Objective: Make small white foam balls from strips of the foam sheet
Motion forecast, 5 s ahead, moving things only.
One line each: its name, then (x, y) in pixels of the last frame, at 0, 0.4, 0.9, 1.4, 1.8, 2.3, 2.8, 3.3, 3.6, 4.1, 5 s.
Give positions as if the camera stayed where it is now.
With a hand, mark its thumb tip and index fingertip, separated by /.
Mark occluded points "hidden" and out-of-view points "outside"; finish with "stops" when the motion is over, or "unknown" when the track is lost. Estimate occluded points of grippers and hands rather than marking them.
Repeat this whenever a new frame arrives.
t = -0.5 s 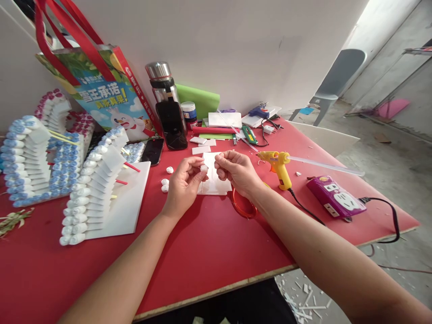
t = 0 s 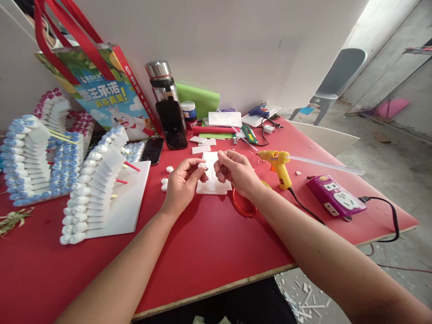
small white foam ball: (202, 166) (203, 167) (205, 167) (207, 168) (205, 167) (202, 165) (203, 166) (204, 167) (204, 167) (205, 165) (212, 161)
left hand: (205, 167)/(206, 163) (207, 168)/(208, 165) (208, 169)/(208, 167) (209, 171)/(210, 169) (208, 170)/(209, 168) (205, 168)/(206, 164) (206, 169)/(207, 162) (208, 172)/(209, 165) (208, 171)/(209, 165) (207, 172)/(209, 161) (203, 172)/(213, 158)
right hand: (216, 150)/(221, 162) (217, 152)/(223, 164) (211, 159)/(218, 167) (210, 163)/(216, 165) (212, 155)/(219, 168) (207, 165)/(206, 171) (207, 169)/(204, 168) (207, 167)/(206, 171) (208, 167)/(207, 171) (208, 166)/(208, 169) (211, 162)/(215, 159)

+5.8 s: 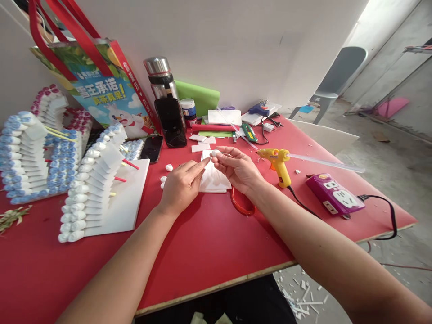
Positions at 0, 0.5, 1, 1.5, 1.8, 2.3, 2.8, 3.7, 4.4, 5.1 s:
small white foam ball: (215, 155) (208, 159) (204, 164) (204, 165) (204, 164) (205, 163) (203, 168) (203, 165) (202, 164) (166, 169)
left hand: (203, 171)/(212, 160) (201, 165)/(201, 171) (205, 164)/(210, 173) (204, 162)/(210, 173) (204, 163)/(210, 172) (205, 164)/(211, 170) (201, 160)/(207, 167) (201, 162)/(202, 162) (199, 163)/(201, 161) (170, 167)/(169, 159)
right hand: (216, 155)/(219, 150) (210, 162)/(209, 153) (204, 171)/(203, 165) (204, 170)/(204, 164) (204, 169)/(205, 162) (206, 167)/(205, 159) (208, 168)/(207, 165) (205, 165)/(203, 164) (212, 159)/(207, 162) (214, 161)/(213, 163)

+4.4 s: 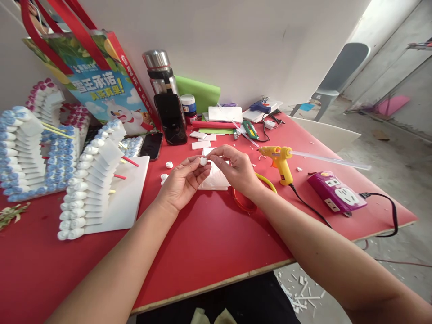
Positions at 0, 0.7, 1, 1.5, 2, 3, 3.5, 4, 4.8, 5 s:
small white foam ball: (203, 161) (167, 165) (168, 174) (175, 176) (173, 177) hidden hidden hidden hidden hidden
thin white foam sheet: (215, 176) (215, 176) (215, 176) (215, 176) (214, 169) (212, 181) (206, 186) (208, 178) (213, 177) (211, 181)
left hand: (200, 160)/(202, 158) (171, 164)/(169, 155) (170, 176)/(173, 169) (175, 176)/(175, 174) (169, 149)/(174, 151) (199, 168)/(198, 154) (203, 168)/(202, 174) (178, 153)/(171, 153) (189, 150)/(192, 160) (206, 168)/(204, 172)
right hand: (213, 156)/(209, 159) (216, 158)/(214, 160) (215, 160)/(212, 164) (212, 171)/(211, 171) (208, 185)/(210, 178) (220, 146)/(209, 164) (208, 171)/(203, 166) (209, 163)/(206, 163) (211, 160)/(208, 162) (207, 163)/(208, 166)

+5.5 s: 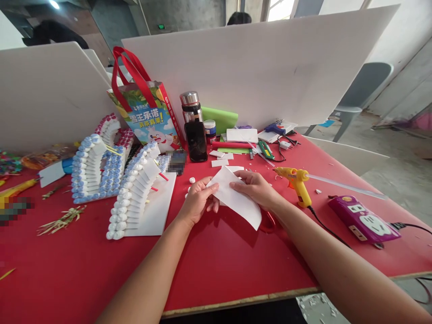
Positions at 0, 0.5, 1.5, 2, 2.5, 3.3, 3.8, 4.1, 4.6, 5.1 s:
thin white foam sheet: (236, 196) (238, 198) (240, 206) (241, 202) (237, 197) (250, 214) (242, 211) (240, 208) (239, 203) (237, 195)
left hand: (221, 184)/(222, 186) (216, 183)/(222, 182) (224, 183)/(227, 188) (225, 189)/(228, 186) (213, 185)/(217, 186) (226, 196)/(229, 203) (220, 190)/(228, 187) (219, 190)/(227, 183) (219, 183)/(223, 188) (214, 183)/(223, 179)
right hand: (229, 185)/(225, 180) (236, 179)/(233, 180) (230, 188)/(228, 184) (231, 190)/(233, 187) (245, 187)/(239, 187) (225, 194)/(220, 203) (223, 198)/(222, 204) (225, 197)/(223, 199) (231, 186)/(225, 186) (236, 181)/(229, 180)

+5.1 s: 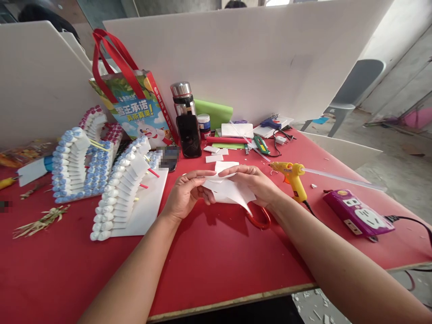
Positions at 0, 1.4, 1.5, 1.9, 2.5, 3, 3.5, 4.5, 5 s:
thin white foam sheet: (229, 191) (230, 192) (229, 193) (240, 210) (251, 212) (252, 207) (242, 203) (217, 192) (247, 211)
left hand: (206, 179)/(216, 174) (208, 180)/(214, 178) (207, 178)/(213, 179) (215, 189)/(219, 191) (222, 194)/(222, 194) (216, 187)/(221, 189) (209, 178)/(213, 177) (215, 184)/(211, 196) (214, 189)/(210, 197)
right hand: (229, 176)/(222, 176) (225, 186)/(216, 180) (226, 186)/(217, 180) (221, 181)/(213, 194) (218, 195)/(227, 201) (220, 186)/(222, 191) (217, 182)/(220, 187) (218, 187)/(218, 190) (222, 187)/(222, 189)

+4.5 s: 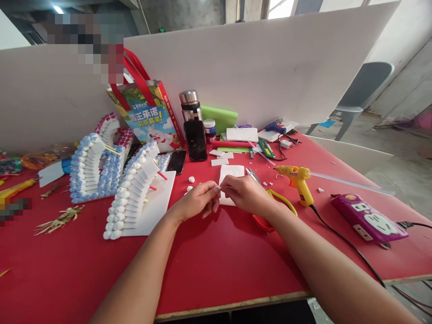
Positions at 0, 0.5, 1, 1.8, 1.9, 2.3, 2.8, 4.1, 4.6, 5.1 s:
thin white foam sheet: (223, 193) (253, 213) (220, 187) (245, 207) (244, 209) (245, 212) (242, 207) (240, 207) (238, 208) (237, 204)
left hand: (222, 186)/(218, 198) (221, 191)/(217, 198) (217, 185)/(217, 193) (214, 189)/(218, 194) (215, 189)/(219, 193) (219, 188)/(220, 192) (220, 188)/(226, 179) stops

